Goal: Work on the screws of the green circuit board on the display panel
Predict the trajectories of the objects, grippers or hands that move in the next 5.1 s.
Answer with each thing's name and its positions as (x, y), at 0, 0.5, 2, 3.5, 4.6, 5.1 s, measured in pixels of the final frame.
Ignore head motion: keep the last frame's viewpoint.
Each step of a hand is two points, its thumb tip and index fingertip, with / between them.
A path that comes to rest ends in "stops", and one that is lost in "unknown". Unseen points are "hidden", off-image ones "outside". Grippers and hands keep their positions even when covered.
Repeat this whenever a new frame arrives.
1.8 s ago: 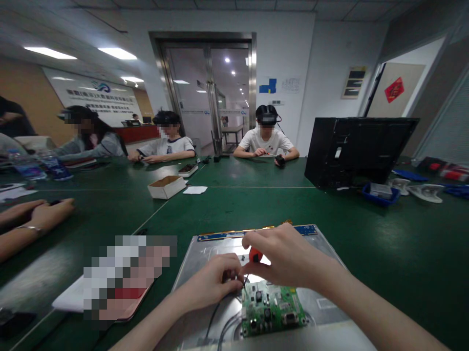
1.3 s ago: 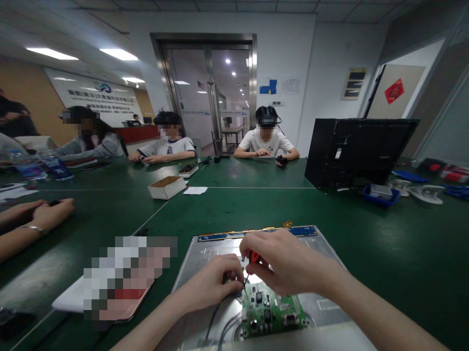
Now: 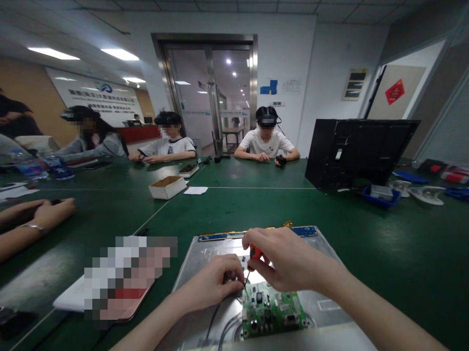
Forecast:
right hand: (252, 264)/(244, 254) (254, 271)/(245, 260) (254, 265)/(244, 253) (243, 261)/(248, 261) (248, 264)/(250, 263) (247, 268)/(251, 265)

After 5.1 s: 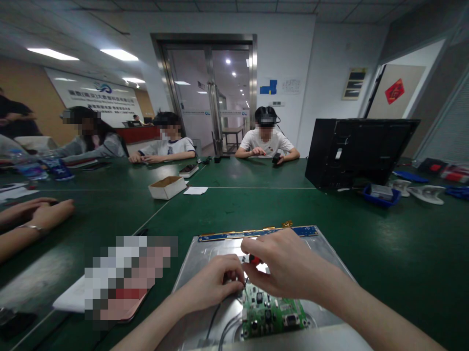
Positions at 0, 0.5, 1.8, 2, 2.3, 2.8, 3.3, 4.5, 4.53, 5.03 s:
right hand: (247, 269)/(251, 265) (249, 267)/(249, 266) (242, 271)/(250, 265) (246, 264)/(251, 264) (251, 268)/(246, 264) (246, 262)/(250, 263) (244, 268)/(246, 258) (249, 261)/(244, 250) (250, 261)/(243, 249) (248, 260)/(243, 254)

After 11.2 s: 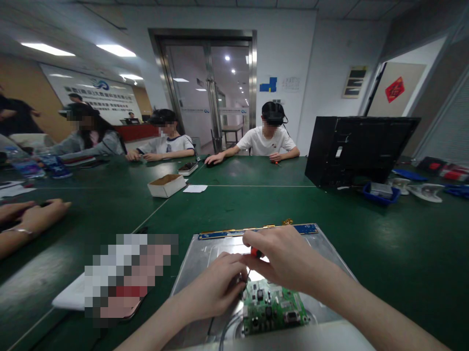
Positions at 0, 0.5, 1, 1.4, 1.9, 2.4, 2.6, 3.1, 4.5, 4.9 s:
right hand: (244, 256)/(249, 254) (251, 260)/(248, 251) (251, 258)/(244, 244) (250, 254)/(246, 244) (255, 256)/(248, 246) (252, 255)/(245, 240) (251, 260)/(243, 241) (252, 258)/(246, 246) stops

